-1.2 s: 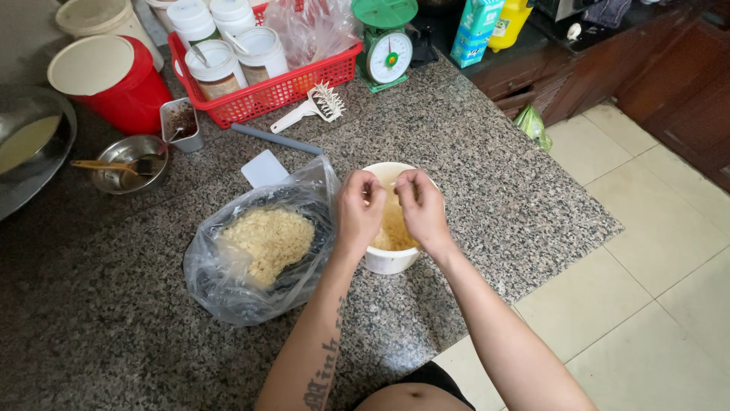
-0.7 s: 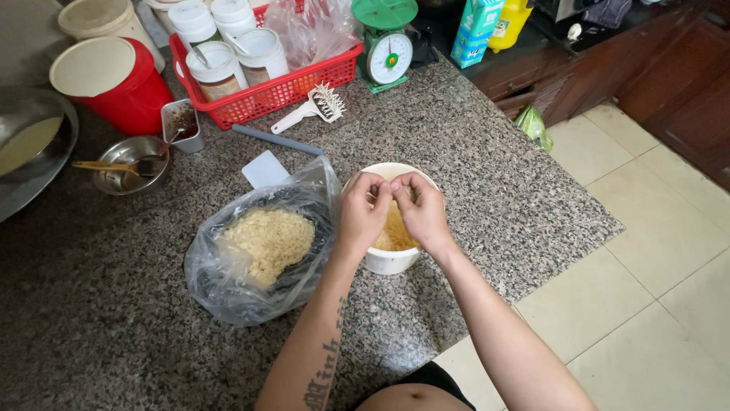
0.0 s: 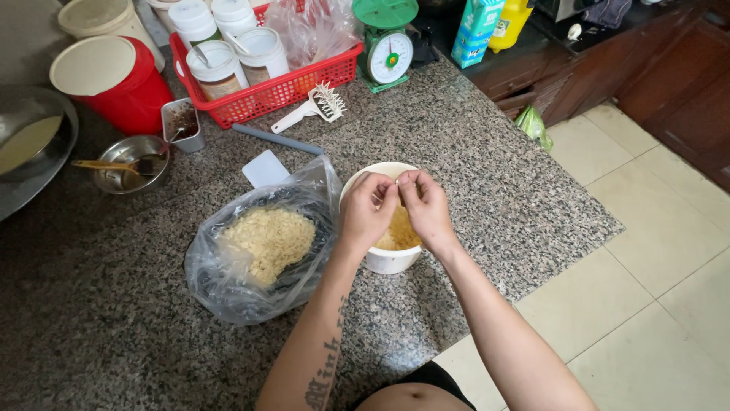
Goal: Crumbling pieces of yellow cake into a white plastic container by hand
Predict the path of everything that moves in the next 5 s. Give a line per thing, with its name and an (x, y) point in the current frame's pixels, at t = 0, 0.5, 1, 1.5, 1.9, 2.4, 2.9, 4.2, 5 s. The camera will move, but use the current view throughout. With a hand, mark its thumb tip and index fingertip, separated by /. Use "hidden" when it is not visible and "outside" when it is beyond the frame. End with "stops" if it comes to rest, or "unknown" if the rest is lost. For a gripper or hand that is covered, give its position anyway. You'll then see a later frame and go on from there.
left hand: (394, 187)/(391, 187) (377, 183)/(377, 185) (392, 190)/(394, 179) (382, 181)/(385, 180) (387, 183)/(387, 183) (386, 185)/(383, 187) (383, 181)/(383, 183) stops
right hand: (404, 175)/(398, 183) (407, 173)/(398, 180) (408, 188)/(405, 161) (403, 182)/(390, 177) (395, 181)/(390, 181) (392, 181)/(390, 181) (396, 182)/(392, 181) (396, 186)/(389, 184) (407, 182)/(399, 173)

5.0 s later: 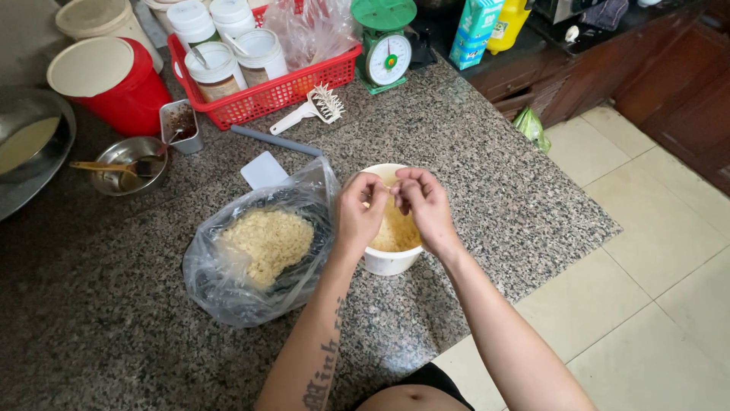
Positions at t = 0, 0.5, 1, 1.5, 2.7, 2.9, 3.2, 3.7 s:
left hand: (379, 184)/(381, 187) (400, 198)/(396, 187) (385, 184)/(388, 183) (378, 183)/(382, 167) (374, 178)/(378, 181) (381, 181)/(384, 184) (374, 178)/(378, 181) (387, 185)/(386, 187)
right hand: (405, 184)/(398, 174) (410, 185)/(405, 161) (397, 183)/(392, 175) (388, 187)/(386, 186) (401, 180)/(395, 184) (393, 182)/(391, 183) (401, 178)/(397, 180) (393, 180)/(390, 184)

